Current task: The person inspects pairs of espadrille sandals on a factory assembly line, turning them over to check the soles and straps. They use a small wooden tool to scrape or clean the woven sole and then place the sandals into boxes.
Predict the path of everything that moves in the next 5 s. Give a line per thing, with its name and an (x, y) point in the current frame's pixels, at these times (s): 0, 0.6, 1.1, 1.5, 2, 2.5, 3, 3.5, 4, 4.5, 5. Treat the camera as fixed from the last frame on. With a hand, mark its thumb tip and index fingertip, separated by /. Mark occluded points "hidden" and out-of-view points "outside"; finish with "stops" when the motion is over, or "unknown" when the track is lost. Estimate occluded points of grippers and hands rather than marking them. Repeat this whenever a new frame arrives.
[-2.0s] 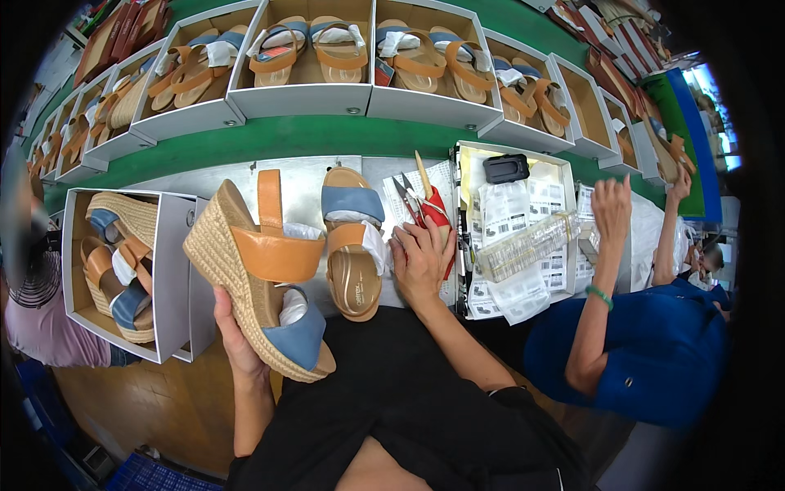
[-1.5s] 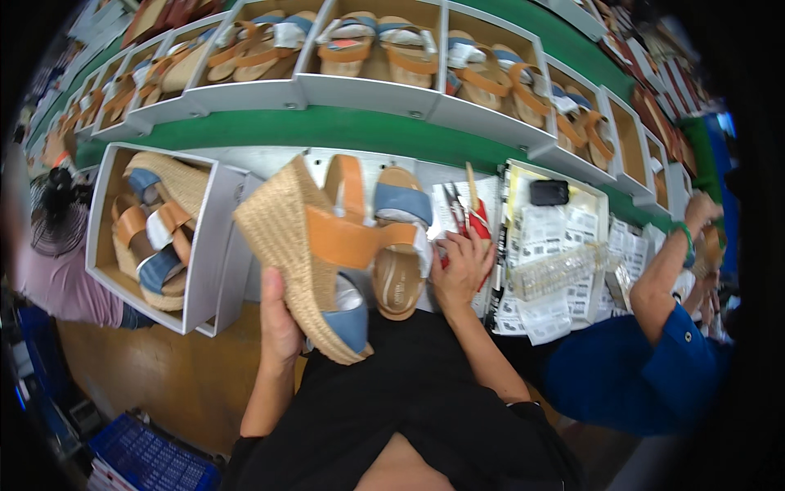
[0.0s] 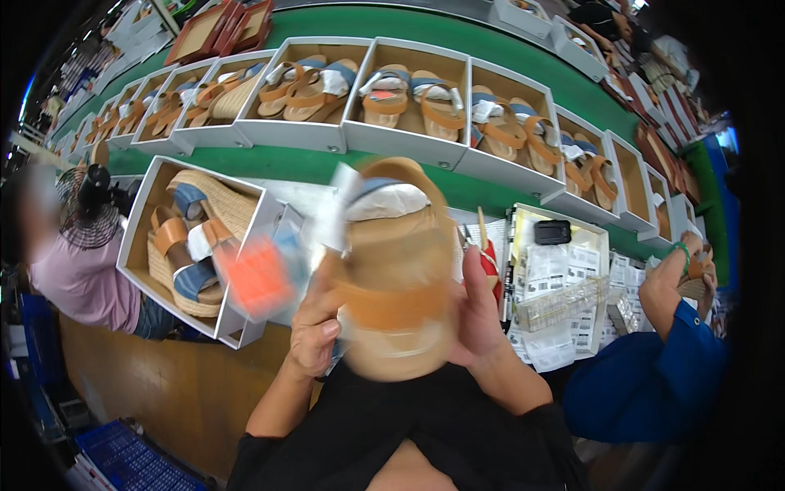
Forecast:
blue and tan wedge sandal with hang tag: (395, 270) (317, 257) (300, 252) (357, 240) (347, 260) (362, 265) (357, 266) (344, 271) (345, 271) (351, 275) (352, 272)
white cardboard shoebox: (629, 184) (629, 184) (629, 184) (629, 184) (648, 172) (478, 81) (503, 97) stops
left hand: (338, 320)/(352, 271) (312, 281)/(347, 256) (271, 267)/(268, 242) (356, 293)/(347, 252) (329, 281)/(311, 261) (355, 280)/(338, 254) (332, 257)/(339, 253) (306, 274)/(315, 260) (300, 268)/(314, 254) (313, 270)/(319, 253) (324, 275)/(322, 253)
right hand: (460, 257)/(395, 255) (432, 277)/(428, 239) (529, 258)/(536, 240) (630, 235)/(641, 230) (651, 193)/(655, 197) (569, 133)/(576, 121) (463, 308)/(468, 299) (445, 291)/(451, 279) (449, 290)/(452, 285) (446, 270)/(450, 266) (410, 201)/(416, 199)

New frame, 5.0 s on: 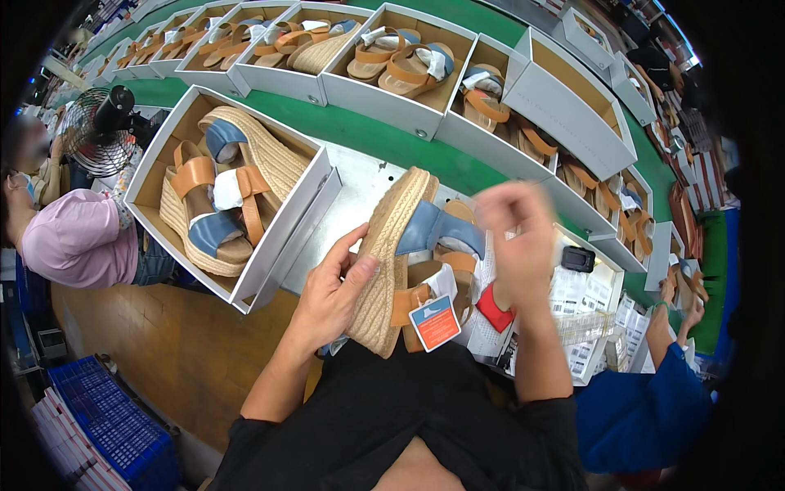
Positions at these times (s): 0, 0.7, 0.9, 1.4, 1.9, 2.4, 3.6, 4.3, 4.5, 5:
blue and tan wedge sandal with hang tag: (399, 260) (300, 218) (397, 128) (464, 190) (455, 283) (496, 251) stops
blue and tan wedge sandal: (459, 252) (459, 252) (459, 252) (459, 252) hidden hidden (533, 261) (524, 235) (370, 212) (331, 243)
white cardboard shoebox: (569, 106) (555, 75) (483, 124) (470, 178) (443, 248) (460, 270) (375, 210) (456, 234) stops
left hand: (367, 258)/(364, 233) (283, 220)/(349, 213) (338, 129)/(388, 110) (445, 127)/(439, 131) (449, 258)/(449, 270) (330, 302)/(283, 156) (218, 266)/(243, 228) (347, 205)/(352, 164) (341, 195)/(423, 207) (248, 202)/(339, 212)
right hand: (482, 201)/(486, 201) (596, 170)/(593, 162) (561, 191)/(569, 165) (593, 195)/(579, 160) (554, 207)/(528, 172) (556, 203)/(522, 157) (548, 299)/(521, 264) (537, 304)/(539, 266) (435, 342)/(452, 285) (394, 303)/(427, 229)

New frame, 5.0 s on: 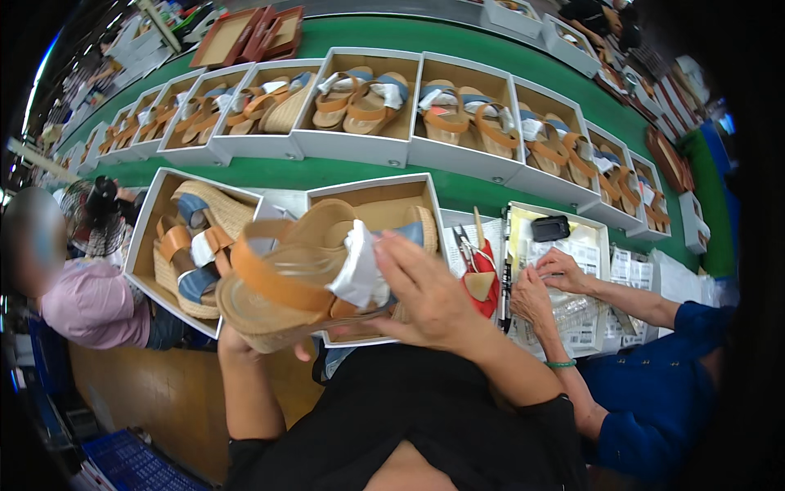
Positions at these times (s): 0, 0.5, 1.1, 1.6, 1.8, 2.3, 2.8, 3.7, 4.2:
blue and tan wedge sandal: (313, 280) (346, 255) (335, 243) (335, 243) (335, 243) (335, 243) hidden hidden hidden
white cardboard shoebox: (374, 239) (374, 239) (368, 232) (447, 83) (460, 31) (391, 15) outside stops
pair of blue and tan wedge sandals: (617, 182) (617, 182) (617, 182) (617, 182) (617, 182) (617, 182) (617, 182) (626, 158) (414, 196)
left hand: (236, 261)/(312, 253) (325, 245)/(317, 221) (341, 315)/(333, 289) (435, 203)/(400, 144) (382, 205)/(372, 194) (389, 233)/(377, 223) (362, 221)/(357, 211) (358, 219)/(354, 211) (356, 261)/(342, 226)
right hand: (374, 317)/(374, 247) (349, 305)/(364, 257) (441, 258)/(443, 224) (495, 169)/(489, 158) (497, 76)/(487, 79) (378, 11)/(381, 20) (461, 48)/(463, 45) (637, 171)/(631, 178) (431, 217)/(435, 215)

